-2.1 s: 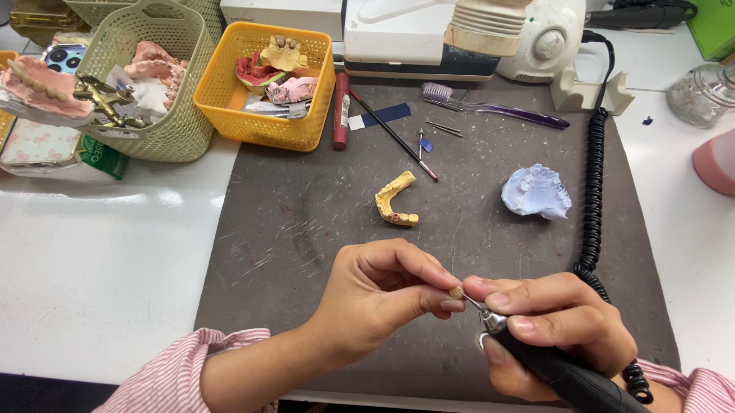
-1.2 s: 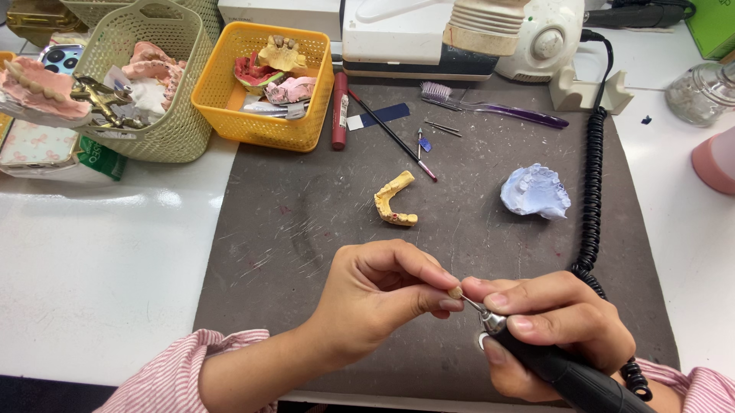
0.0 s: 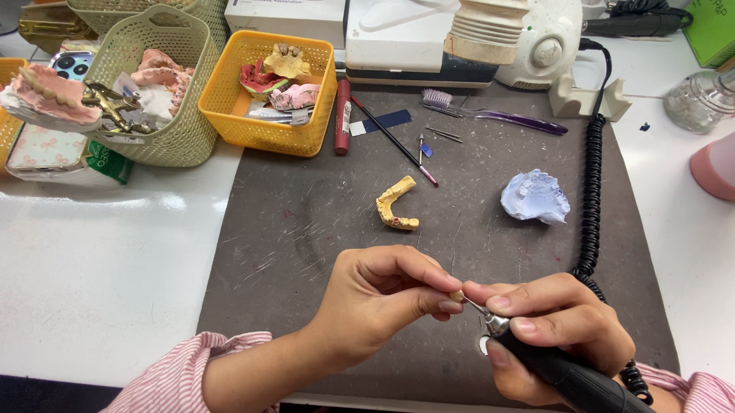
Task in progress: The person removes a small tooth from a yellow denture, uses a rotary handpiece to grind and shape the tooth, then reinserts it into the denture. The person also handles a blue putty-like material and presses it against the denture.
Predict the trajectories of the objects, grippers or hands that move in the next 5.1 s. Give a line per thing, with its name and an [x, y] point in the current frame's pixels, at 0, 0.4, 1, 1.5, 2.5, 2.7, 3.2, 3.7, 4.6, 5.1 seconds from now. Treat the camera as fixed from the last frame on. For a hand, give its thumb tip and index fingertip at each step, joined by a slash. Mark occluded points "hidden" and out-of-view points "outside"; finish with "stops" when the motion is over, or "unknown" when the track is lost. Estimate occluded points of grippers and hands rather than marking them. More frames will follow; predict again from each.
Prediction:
black rotary handpiece: [570, 376] [573, 382] [577, 379] [578, 381] [580, 379] [578, 379] [581, 379] [583, 378] [581, 382] [583, 386]

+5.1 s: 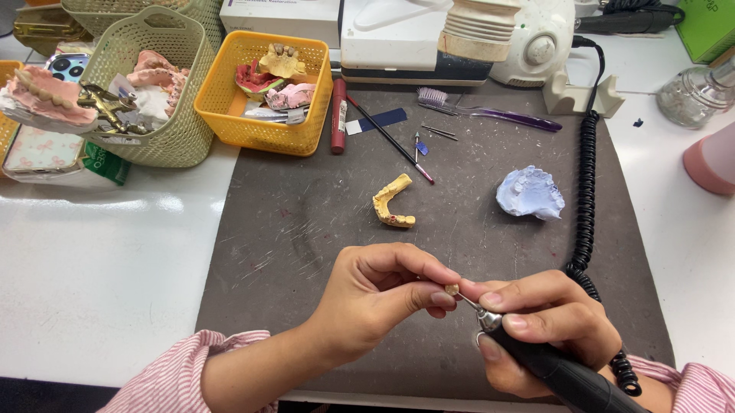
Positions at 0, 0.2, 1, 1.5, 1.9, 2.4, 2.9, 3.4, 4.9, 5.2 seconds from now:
small artificial tooth: [451, 289] [450, 288] [451, 288] [452, 270] [450, 262] [458, 263] [458, 269] [457, 278] [463, 281] [466, 286]
black rotary handpiece: [564, 374] [564, 373] [566, 374] [605, 363] [583, 358] [582, 369] [589, 367] [583, 375] stops
left hand: [440, 293]/[450, 280] [439, 292]/[449, 280] [440, 291]/[449, 279] [439, 279]/[441, 264] [439, 272]/[441, 258] [447, 274]/[449, 259] [448, 278]/[452, 262] [448, 283]/[457, 269] [452, 291]/[459, 273] [454, 297]/[467, 277]
right hand: [484, 337]/[511, 317] [482, 336]/[511, 316] [482, 333]/[513, 313] [514, 324]/[552, 298] [482, 313]/[516, 292] [490, 323]/[521, 301] [492, 320]/[524, 299] [494, 333]/[524, 312] stops

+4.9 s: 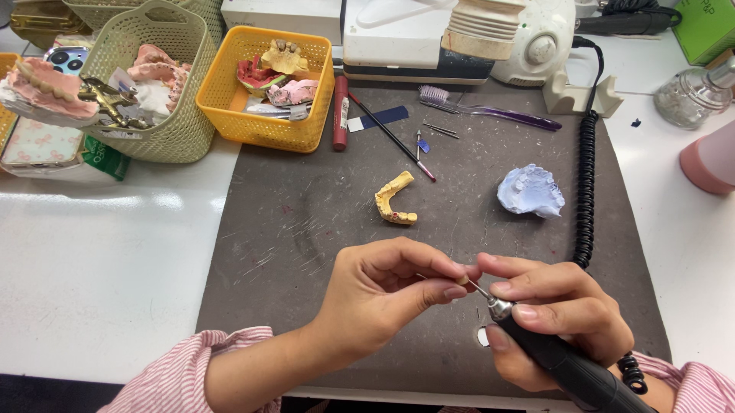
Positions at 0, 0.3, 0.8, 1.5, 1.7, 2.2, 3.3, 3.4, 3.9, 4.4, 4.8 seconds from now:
black rotary handpiece: [575, 372] [574, 374] [567, 372] [564, 370] [564, 370] [566, 367] [573, 361] [572, 365] [573, 362] stops
right hand: [491, 329]/[522, 305] [491, 331]/[523, 311] [483, 327]/[510, 307] [477, 321]/[502, 300] [478, 321]/[506, 302] [480, 322]/[506, 301] [478, 306]/[507, 291] [479, 308]/[505, 294] [478, 309]/[503, 290] [482, 311]/[510, 289] [482, 315]/[511, 293]

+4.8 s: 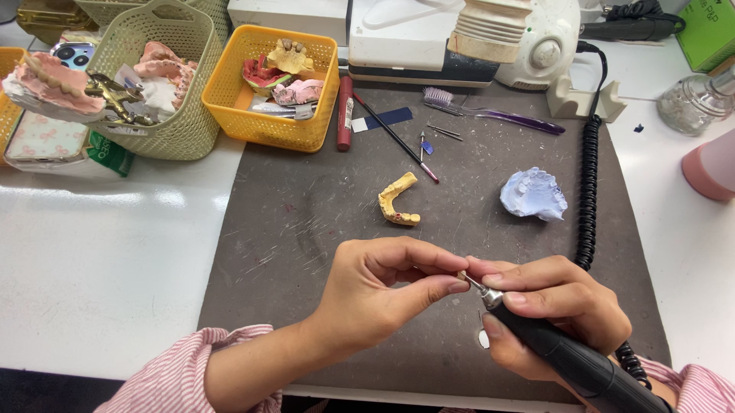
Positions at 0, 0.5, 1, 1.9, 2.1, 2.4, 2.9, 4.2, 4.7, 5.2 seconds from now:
small artificial tooth: [462, 275] [461, 272] [461, 272] [434, 220] hidden hidden hidden hidden hidden [430, 174]
black rotary handpiece: [577, 363] [580, 359] [580, 355] [645, 335] [697, 303] outside [685, 98] [636, 104] stops
left hand: [452, 286]/[459, 267] [450, 285]/[459, 268] [451, 282]/[459, 266] [422, 223]/[433, 216] [406, 202]/[413, 196] [391, 180]/[398, 176] [412, 180]/[421, 177] [405, 166]/[414, 161] [415, 181]/[405, 137] [420, 208]/[392, 131]
right hand: [482, 316]/[511, 295] [481, 315]/[512, 291] [488, 304]/[516, 285] [496, 234]/[513, 218] [517, 189]/[514, 184] [583, 121]/[575, 132] [600, 38]/[571, 57] [535, 55]/[525, 55] [444, 216]/[434, 180] [446, 187]/[438, 174]

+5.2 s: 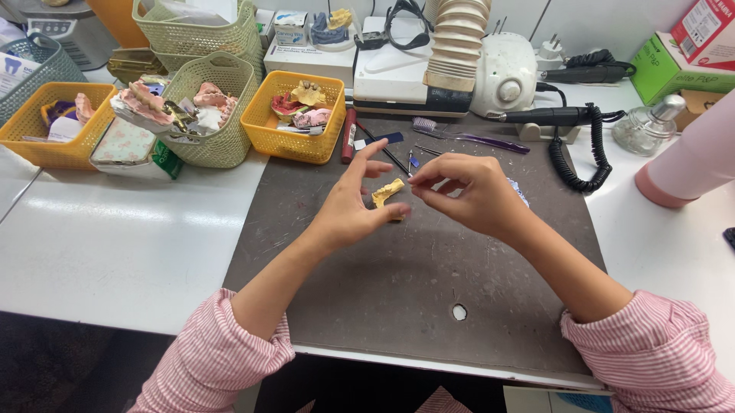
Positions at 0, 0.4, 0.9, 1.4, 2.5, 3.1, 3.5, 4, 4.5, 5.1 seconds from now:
small artificial tooth: [410, 182] [411, 193] [404, 203] [410, 199] hidden hidden hidden hidden hidden hidden
yellow denture model: [382, 195] [389, 197] [388, 190] [389, 187] [408, 177] [387, 163] [384, 175] [384, 177] [379, 170] [382, 179]
left hand: [402, 213]/[380, 148] [399, 220]/[392, 180] [404, 211]/[396, 168] [410, 210]/[397, 168] [411, 210]/[411, 165] [400, 206]/[388, 151] [400, 213]/[396, 167] [398, 212]/[391, 171] [392, 200]/[388, 170] [389, 200]/[388, 189]
right hand: [423, 194]/[416, 182] [421, 198]/[417, 190] [416, 206]/[412, 195] [421, 201]/[410, 186] [422, 210]/[426, 196] [414, 199]/[407, 182] [414, 205]/[402, 189] [407, 208]/[402, 191] [414, 201]/[407, 188] [408, 218]/[404, 185]

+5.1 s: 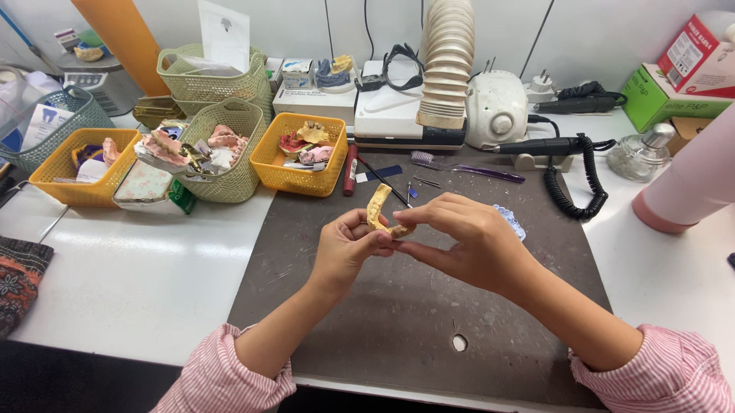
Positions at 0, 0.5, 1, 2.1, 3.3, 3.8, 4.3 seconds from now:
small artificial tooth: hidden [399, 233] [418, 213] hidden hidden hidden hidden
black rotary handpiece: [543, 146] [543, 146] [543, 146] [546, 148] [626, 97] [634, 110] [640, 95]
yellow denture model: [377, 212] [381, 214] [386, 220] [393, 229] stops
left hand: [388, 231]/[387, 220] [389, 227]/[393, 231] [396, 231]/[393, 216] [406, 237]/[414, 236] outside outside [492, 396]/[507, 387]
right hand: [404, 249]/[399, 217] [407, 243]/[402, 221] [423, 223]/[420, 210] [547, 137]/[543, 153] [609, 41]/[608, 56] [621, 62]/[611, 82] [618, 58]/[611, 42]

